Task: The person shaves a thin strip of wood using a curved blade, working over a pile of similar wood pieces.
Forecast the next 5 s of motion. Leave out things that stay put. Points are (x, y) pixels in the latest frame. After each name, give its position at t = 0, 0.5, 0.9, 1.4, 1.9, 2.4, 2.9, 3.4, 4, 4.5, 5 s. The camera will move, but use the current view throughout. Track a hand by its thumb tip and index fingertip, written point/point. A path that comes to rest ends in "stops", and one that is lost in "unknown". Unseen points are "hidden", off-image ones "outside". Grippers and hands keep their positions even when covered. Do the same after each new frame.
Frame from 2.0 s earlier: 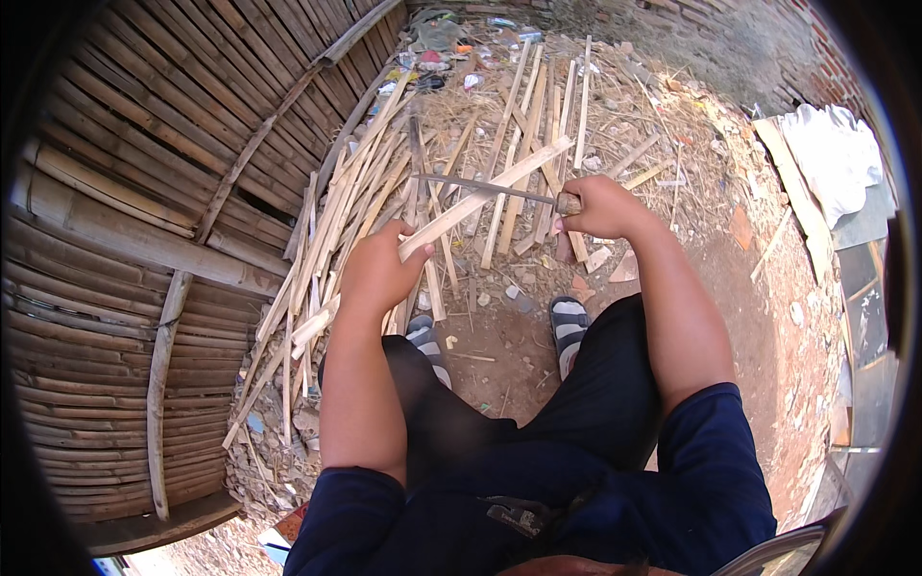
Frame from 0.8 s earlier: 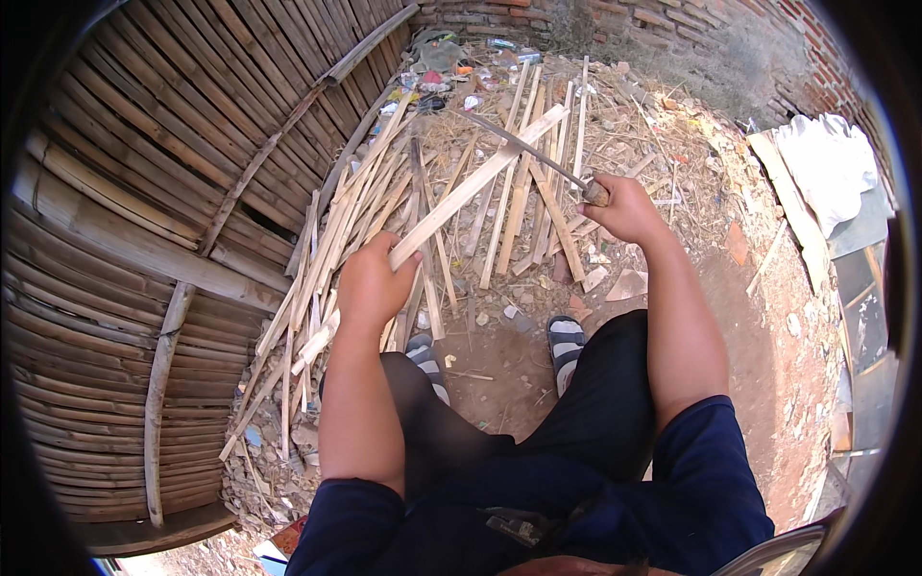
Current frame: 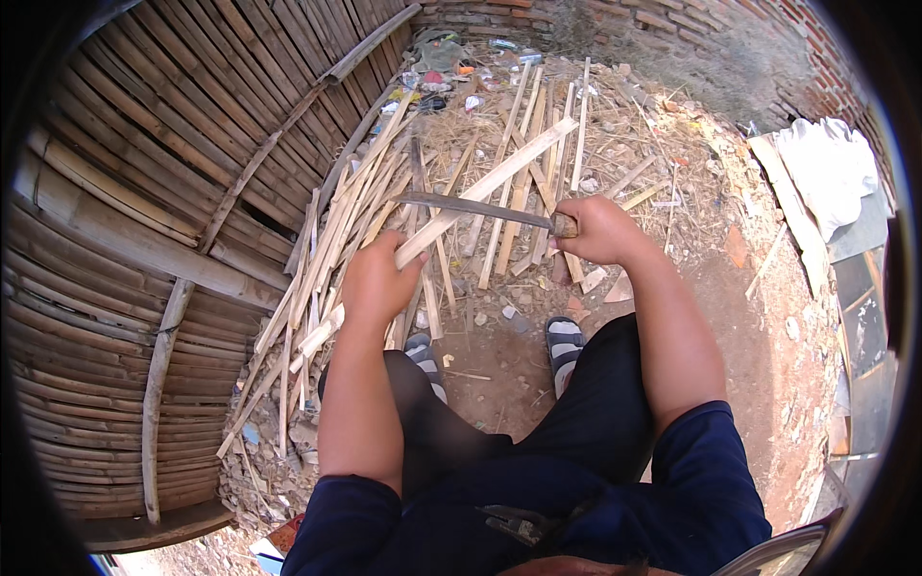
curved blade with wooden handle: (487, 209) (515, 174) (528, 157) (494, 191) (480, 210) (519, 172) (533, 159) (534, 172) (529, 172) (509, 186) (513, 175)
right hand: (557, 246)/(560, 222) (572, 226)/(581, 206) (575, 213)/(586, 192) (558, 233)/(563, 212) (555, 246)/(559, 222) (570, 229)/(578, 204) (578, 217)/(590, 196) (576, 225)/(583, 200) (575, 228)/(585, 203) (563, 238)/(570, 213) (567, 230)/(574, 203)

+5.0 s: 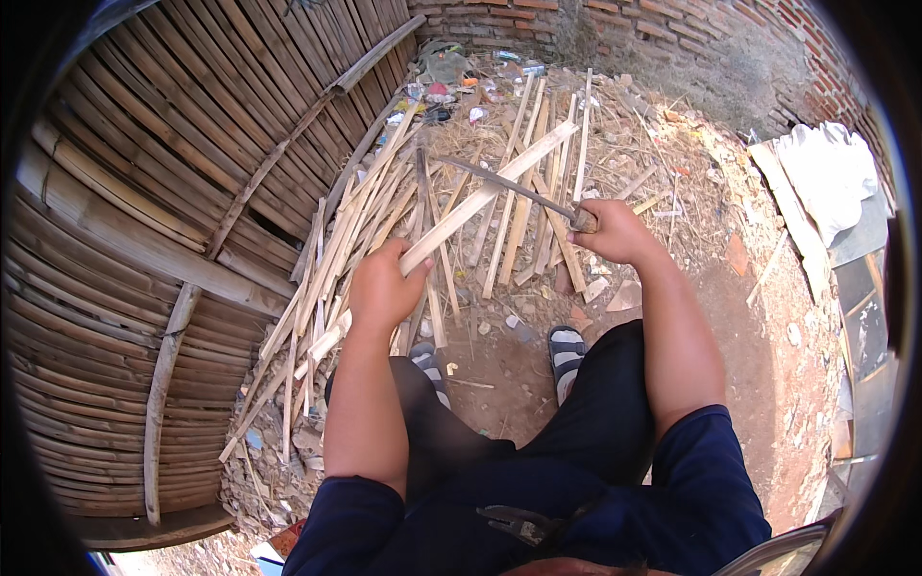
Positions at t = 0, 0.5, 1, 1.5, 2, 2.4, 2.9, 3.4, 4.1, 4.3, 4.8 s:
curved blade with wooden handle: (517, 187) (527, 182) (536, 171) (532, 173) (507, 201) (508, 201) (538, 171) (510, 199) (505, 206) (518, 194) (506, 207)
right hand: (570, 241)/(576, 215) (574, 236)/(583, 216) (578, 229)/(588, 207) (576, 230)/(585, 208) (566, 246)/(569, 220) (566, 247)/(574, 224) (584, 227)/(594, 209) (567, 245)/(573, 220) (565, 248)/(571, 224) (572, 243)/(578, 218) (564, 251)/(574, 233)

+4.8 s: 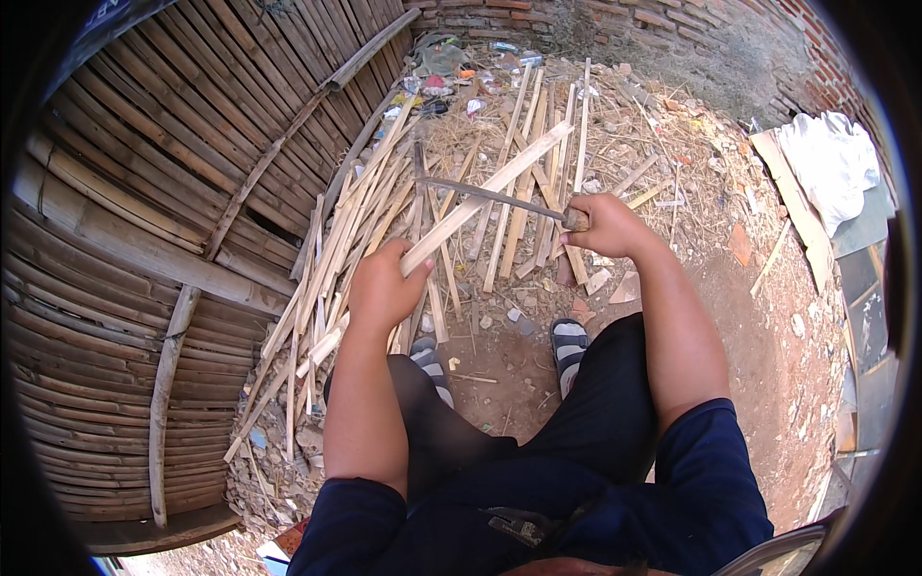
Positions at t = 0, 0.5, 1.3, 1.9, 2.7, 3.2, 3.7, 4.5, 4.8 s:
curved blade with wooden handle: (504, 199) (502, 200) (503, 204) (502, 207) (502, 210) (503, 215) (498, 216) (517, 189) (486, 221)
left hand: (429, 264)/(408, 254) (429, 264)/(409, 255) (435, 268)/(411, 257) (439, 269)/(413, 256) (446, 277)/(414, 262) (452, 282)/(419, 261) (449, 276)/(420, 263) stops

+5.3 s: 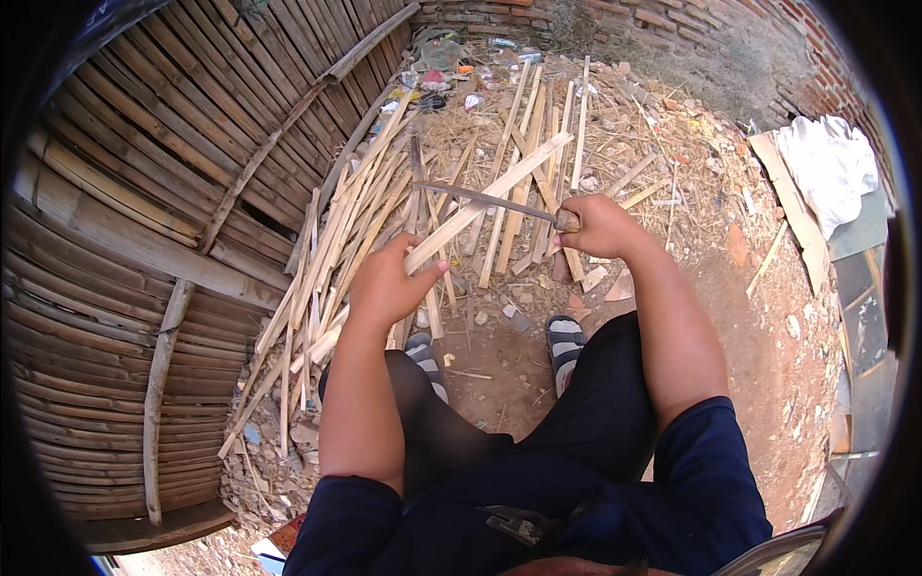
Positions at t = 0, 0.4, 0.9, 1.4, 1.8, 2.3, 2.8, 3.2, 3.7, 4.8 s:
curved blade with wooden handle: (497, 202) (532, 174) (496, 203) (502, 202) (507, 197) (506, 202) (505, 207) (505, 211) (504, 209) (498, 202)
right hand: (558, 243)/(565, 216) (575, 226)/(585, 205) (558, 244)/(566, 220) (558, 243)/(567, 220) (562, 240)/(574, 221) unknown

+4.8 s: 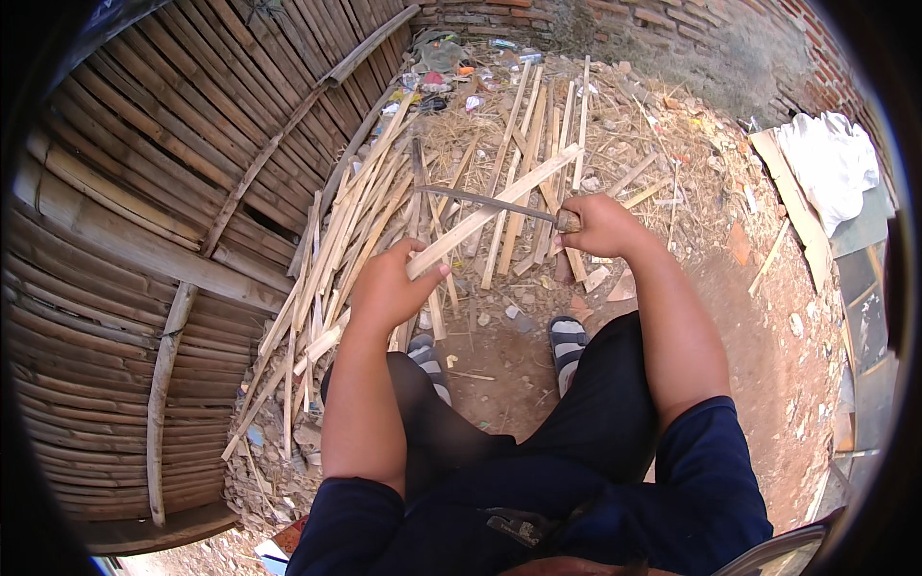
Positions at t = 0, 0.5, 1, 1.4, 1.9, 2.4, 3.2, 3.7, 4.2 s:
long pale wood strip: (444, 245) (444, 245) (446, 247) (445, 250) (446, 250) (452, 258) stops
curved blade with wooden handle: (498, 203) (531, 184) (495, 210) (504, 205) (503, 207) (502, 216) (496, 224) stops
left hand: (446, 271)/(419, 253) (446, 272)/(419, 253) (448, 275)/(420, 254) (450, 278)/(421, 255) (449, 278)/(422, 256) (453, 286)/(428, 260) (456, 292)/(431, 260) unknown
right hand: (562, 243)/(570, 220) (576, 230)/(584, 207) (556, 248)/(564, 225) (561, 245)/(572, 226) (561, 247)/(571, 229) (557, 254)/(565, 231) stops

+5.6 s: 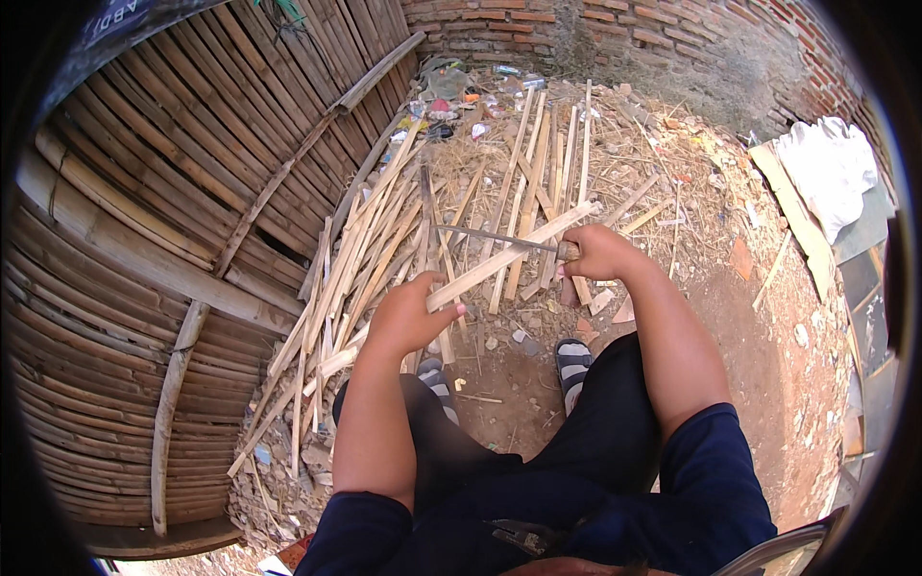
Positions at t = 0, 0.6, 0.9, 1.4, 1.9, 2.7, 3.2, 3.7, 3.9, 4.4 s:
curved blade with wooden handle: (509, 239) (503, 246) (503, 250) (500, 255) (498, 262) (490, 274) (488, 260) (494, 249) (503, 235) (483, 258)
left hand: (462, 311)/(438, 282) (463, 314)/(439, 283) (464, 317)/(440, 288) (466, 320)/(443, 289) (468, 322)/(445, 289) (459, 331)/(441, 293) (459, 313)/(440, 284) (457, 308)/(439, 281) stops
right hand: (562, 278)/(564, 249) (561, 281)/(563, 253) (561, 282)/(561, 254) (558, 286)/(560, 260) (556, 292)/(557, 263) (557, 295)/(559, 269) (563, 287)/(563, 257) (560, 281)/(560, 253) (563, 272)/(567, 246) (552, 284)/(556, 257)

